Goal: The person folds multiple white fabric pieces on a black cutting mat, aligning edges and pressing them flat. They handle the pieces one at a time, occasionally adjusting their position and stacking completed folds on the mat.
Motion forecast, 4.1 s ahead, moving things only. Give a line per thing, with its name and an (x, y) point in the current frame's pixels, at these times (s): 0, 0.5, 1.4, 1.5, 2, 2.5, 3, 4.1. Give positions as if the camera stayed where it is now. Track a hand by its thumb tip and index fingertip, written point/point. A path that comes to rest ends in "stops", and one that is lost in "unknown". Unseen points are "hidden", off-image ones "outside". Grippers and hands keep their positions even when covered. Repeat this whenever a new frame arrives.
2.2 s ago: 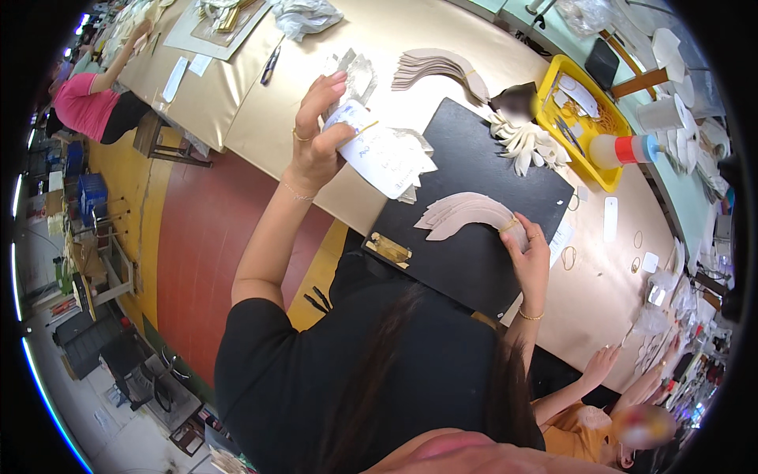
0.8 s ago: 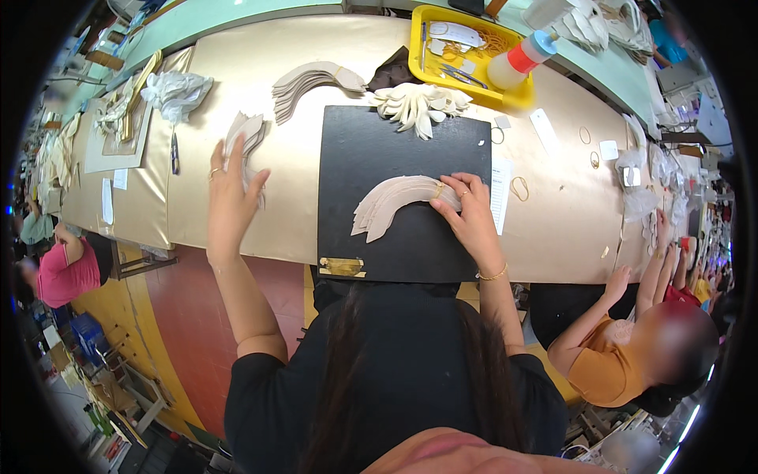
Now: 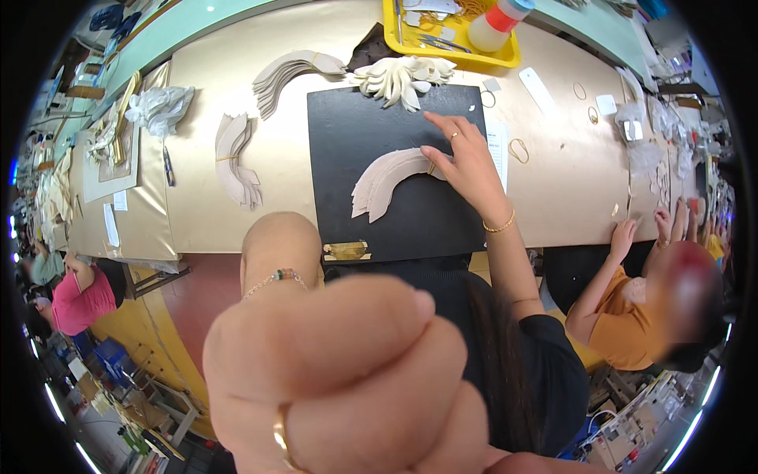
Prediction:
stack of curved beige pieces: (396, 166) (414, 162) (367, 201) (361, 187) (332, 159) (343, 105) (347, 101) (334, 104)
yellow rubber band: (431, 167) (436, 163) (463, 188) (465, 172) (536, 151) (515, 137) stops
left hand: (502, 400)/(548, 391) (423, 173)/(415, 144) (386, 201)/(391, 178) (386, 186)/(379, 171) (355, 152)/(345, 139) (358, 118)/(358, 87) (356, 104)/(351, 80) (325, 122)/(318, 107)
right hand: (428, 152)/(430, 118) (445, 163)/(450, 162) (510, 154)/(505, 158) (504, 151)/(504, 153) (542, 128)/(540, 130) (514, 131)/(519, 123) (427, 73)/(429, 64) (509, 108)/(509, 111)

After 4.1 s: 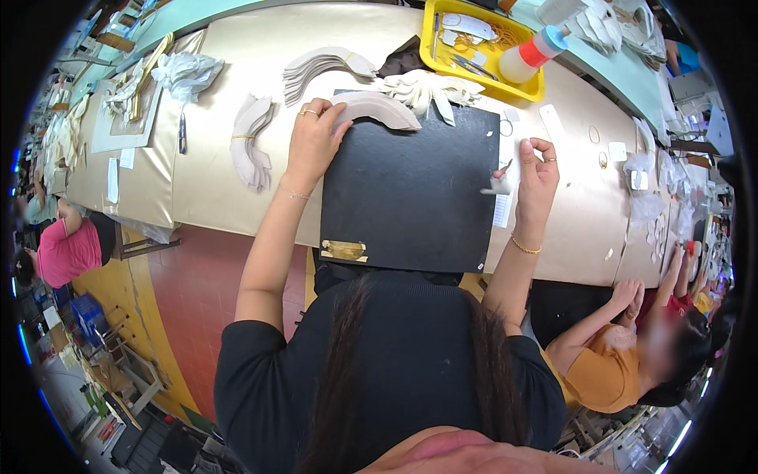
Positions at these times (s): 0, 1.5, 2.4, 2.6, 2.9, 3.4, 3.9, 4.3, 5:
thin white fabric strip: (502, 180) (535, 187) (456, 138) (464, 137) (471, 145) (439, 151) (448, 145) (449, 145) (430, 156)
left hand: (347, 121)/(343, 105) (409, 193)/(405, 180) (439, 142)/(424, 108) (443, 143)/(435, 108) (451, 152)/(454, 138) (399, 143)/(397, 119) (381, 154)/(381, 137) (391, 167)/(370, 116) (382, 155)/(396, 149)
right hand: (526, 140)/(525, 143) (567, 165)/(556, 162) (483, 137)/(470, 143) (499, 136)/(485, 140) (499, 142)/(489, 143) (476, 160)/(486, 139) (492, 177)/(519, 131) (501, 178)/(537, 132) (467, 176)/(478, 145)

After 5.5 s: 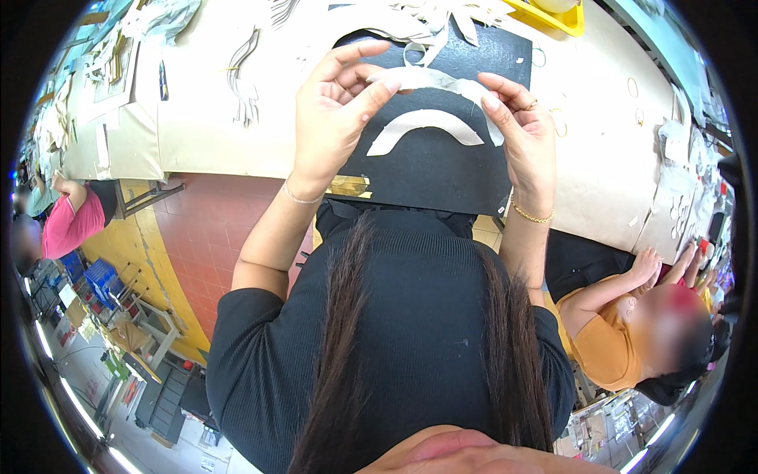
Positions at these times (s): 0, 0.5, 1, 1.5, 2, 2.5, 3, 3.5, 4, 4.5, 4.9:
curved beige piece: (424, 118) (424, 118) (424, 118) (422, 118) (420, 120) (421, 120) (422, 118) (430, 119) (432, 119) (408, 117) (424, 117)
thin white fabric strip: (436, 78) (441, 91) (429, 122) (422, 120) (420, 120) (421, 120) (422, 119) (431, 121) (434, 120) (409, 117) (426, 119)
left hand: (391, 85)/(390, 56) (398, 94)/(393, 92) (394, 136)/(413, 127) (399, 134)/(395, 133) (407, 127)/(393, 135) (407, 122)/(393, 133) (407, 121)/(390, 134) (415, 123)/(388, 133) (423, 121)/(385, 125) stops
right hand: (485, 97)/(481, 76) (480, 94)/(476, 87) (452, 115)/(451, 116) (439, 116)/(445, 118) (437, 117)/(444, 118) (437, 117)/(444, 117) (443, 119)/(451, 112) (469, 131)/(473, 125) (468, 132)/(473, 125) (417, 143)/(427, 96) (423, 166)/(446, 114)

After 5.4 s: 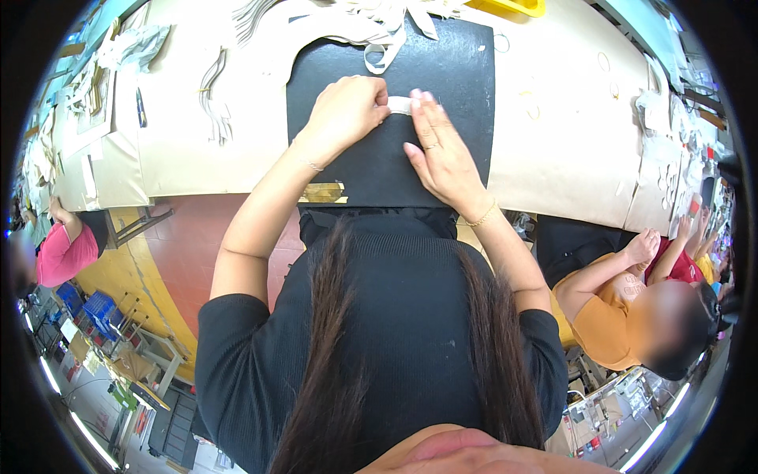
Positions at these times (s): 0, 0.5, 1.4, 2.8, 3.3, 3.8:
curved beige piece: (400, 105) (384, 108) (394, 108) (388, 112) (536, 78) (520, 77)
thin white fabric strip: (400, 107) (383, 110) (393, 109) (388, 113) (536, 78) (520, 77)
left hand: (390, 105)/(375, 101) (369, 116)/(355, 107) (349, 135)/(329, 126) unknown
right hand: (412, 146)/(419, 100) (399, 137)/(392, 101) (367, 163)/(357, 124) (409, 123)/(418, 106) (541, 106)/(562, 91) (383, 80)/(383, 70)

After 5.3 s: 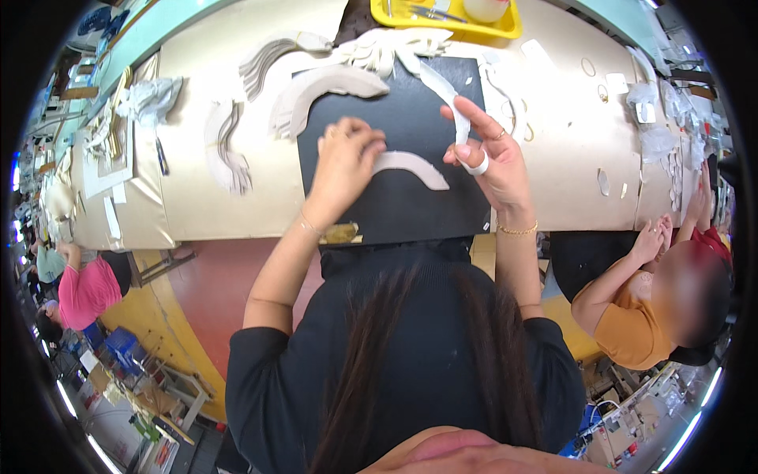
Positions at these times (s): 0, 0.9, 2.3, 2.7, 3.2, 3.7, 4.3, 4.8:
curved beige piece: (403, 160) (392, 160) (392, 160) (392, 160) (390, 157) (390, 157) (385, 159) (382, 159)
thin white fabric strip: (459, 118) (394, 170) (400, 190) (393, 162) (392, 160) (393, 161) (388, 162) (386, 162)
left hand: (375, 144)/(375, 135) (368, 165)/(371, 158) (377, 203)/(383, 193) (376, 174)/(376, 166) (377, 171)/(376, 165) (377, 171)/(376, 166) (359, 177)/(354, 155) (357, 179)/(348, 160)
right hand: (458, 150)/(454, 101) (430, 191)/(411, 148) (443, 201)/(423, 191) (433, 181)/(411, 163) stops

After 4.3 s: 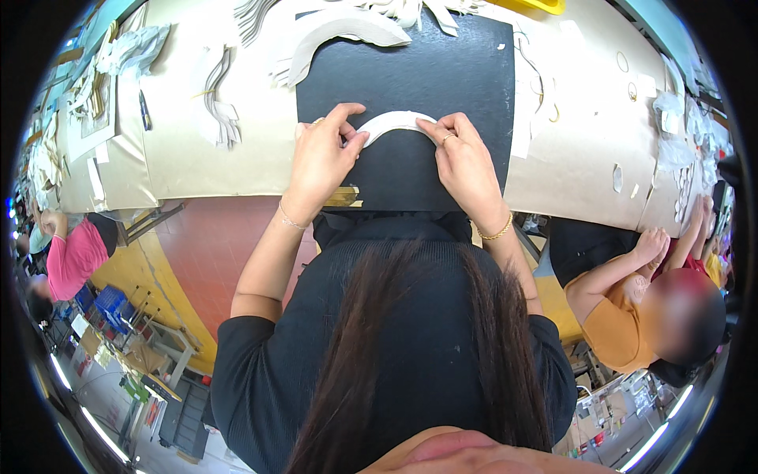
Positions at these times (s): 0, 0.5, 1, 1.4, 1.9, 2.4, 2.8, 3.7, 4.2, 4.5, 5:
curved beige piece: (399, 120) (396, 119) (398, 120) (400, 120) (407, 120) (409, 120) (404, 119) (409, 121) (394, 122) (477, 112) (552, 111)
thin white fabric strip: (399, 122) (396, 121) (399, 120) (400, 121) (406, 121) (408, 121) (403, 120) (409, 122) (394, 123) (476, 112) (552, 111)
left hand: (364, 135)/(361, 110) (361, 136)/(353, 114) (381, 160)/(385, 127) (397, 175)/(375, 124) (418, 161)/(416, 118) (429, 167)/(434, 127) (435, 181)/(451, 149) (391, 161)/(402, 124) (321, 70)/(301, 46) (324, 42)/(314, 34) (396, 111)/(395, 87)
right hand: (442, 146)/(424, 123) (444, 144)/(424, 120) (445, 145)/(423, 120) (440, 148)/(421, 122) (448, 141)/(437, 115) (453, 144)/(459, 124) (478, 145)/(482, 127) (447, 171)/(478, 125) (416, 132)/(424, 112) (499, 127)/(499, 119) (469, 20)/(470, 9)

